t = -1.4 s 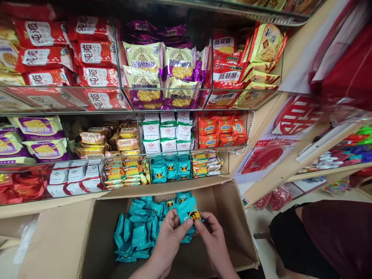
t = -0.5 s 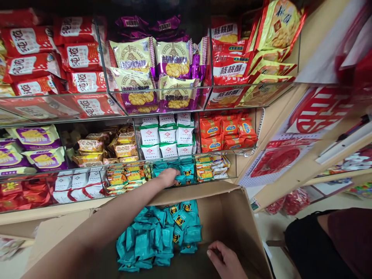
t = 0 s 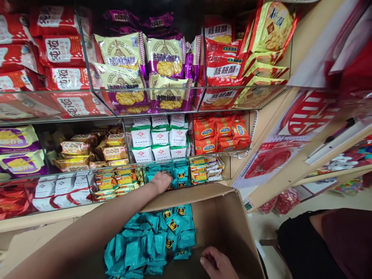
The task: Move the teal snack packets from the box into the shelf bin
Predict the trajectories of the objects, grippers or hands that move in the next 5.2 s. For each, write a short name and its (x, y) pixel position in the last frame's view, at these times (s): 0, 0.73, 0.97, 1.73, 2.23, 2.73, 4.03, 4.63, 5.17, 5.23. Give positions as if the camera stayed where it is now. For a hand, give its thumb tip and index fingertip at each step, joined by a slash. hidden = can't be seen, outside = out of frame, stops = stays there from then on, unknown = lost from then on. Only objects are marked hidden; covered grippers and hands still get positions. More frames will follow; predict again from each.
teal snack packet: (182, 254) (182, 254) (182, 254) (179, 256) (174, 250) (173, 250) (170, 173) (170, 171) hidden hidden
left hand: (169, 186)/(170, 184) (167, 186)/(167, 183) (163, 193)/(169, 184) (155, 272)/(160, 253) (171, 257)/(168, 260) (160, 259)/(164, 237) (168, 177)/(171, 172) (169, 175)/(172, 166) (169, 177)/(168, 173) (168, 177)/(167, 174)
right hand: (203, 258)/(202, 261) (204, 260)/(202, 262) (200, 267)/(197, 260) (180, 259)/(182, 260) (185, 241)/(181, 240) (178, 254)/(183, 233) (205, 255)/(203, 258) (206, 253)/(205, 257) stops

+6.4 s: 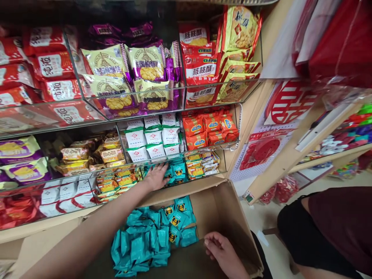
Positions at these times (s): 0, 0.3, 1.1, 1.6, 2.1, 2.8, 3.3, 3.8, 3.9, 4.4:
teal snack packet: (188, 236) (188, 236) (185, 243) (186, 242) (166, 254) (167, 256) (180, 254) (177, 247) (177, 254) (162, 267)
left hand: (169, 181)/(171, 166) (166, 184)/(166, 176) unknown
right hand: (205, 240)/(205, 244) (203, 243)/(204, 247) (183, 232)/(188, 212) (182, 236)/(184, 232) (169, 254)/(173, 254) (170, 254)/(177, 258) (180, 232)/(182, 244) (184, 235)/(183, 237) (183, 238)/(182, 243) (170, 263)/(169, 256)

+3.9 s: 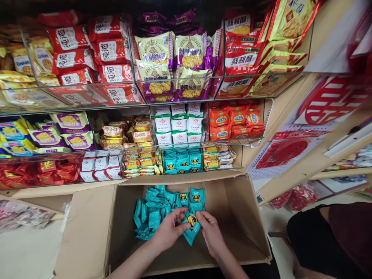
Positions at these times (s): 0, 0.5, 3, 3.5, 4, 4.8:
teal snack packet: (191, 226) (178, 232) (188, 155) hidden hidden hidden
teal snack packet: (197, 209) (197, 209) (197, 209) (194, 210) (195, 212) (189, 215)
left hand: (192, 224)/(189, 209) (179, 230)/(184, 217) (195, 147)/(193, 145) unknown
right hand: (198, 213)/(196, 218) (186, 230)/(185, 225) (197, 217)/(197, 206) (196, 213)/(198, 210) (194, 213)/(198, 208) (195, 224)/(193, 221)

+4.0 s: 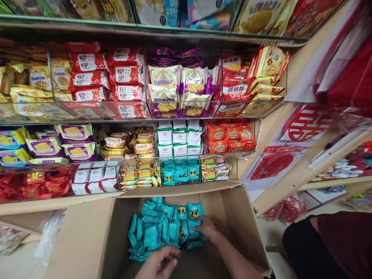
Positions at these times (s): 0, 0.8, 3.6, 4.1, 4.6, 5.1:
teal snack packet: (195, 211) (195, 211) (195, 211) (199, 224) (193, 222) (196, 230)
left hand: (177, 260)/(181, 259) (183, 216)/(188, 212) unknown
right hand: (194, 228)/(198, 222) (199, 238)/(197, 236) unknown

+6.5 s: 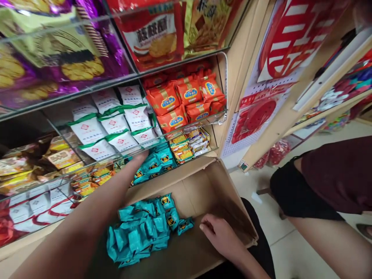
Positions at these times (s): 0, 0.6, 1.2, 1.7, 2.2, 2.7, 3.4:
teal snack packet: (185, 226) (185, 226) (185, 226) (181, 226) (174, 234) (168, 221) (164, 220)
right hand: (204, 225)/(202, 230) (203, 226)/(201, 228) (190, 245)/(184, 226) (179, 237)/(176, 238) (167, 231)/(173, 243) (163, 248)/(160, 236) (155, 262)/(164, 239)

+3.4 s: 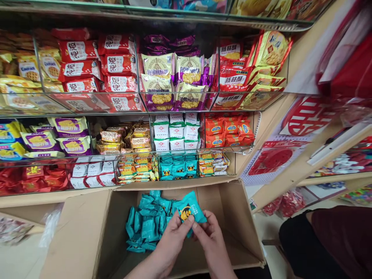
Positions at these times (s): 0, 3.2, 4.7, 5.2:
teal snack packet: (189, 210) (211, 223) hidden hidden
right hand: (195, 222)/(198, 215) (218, 219)/(215, 223) (211, 236)/(207, 236) (210, 239)/(205, 239)

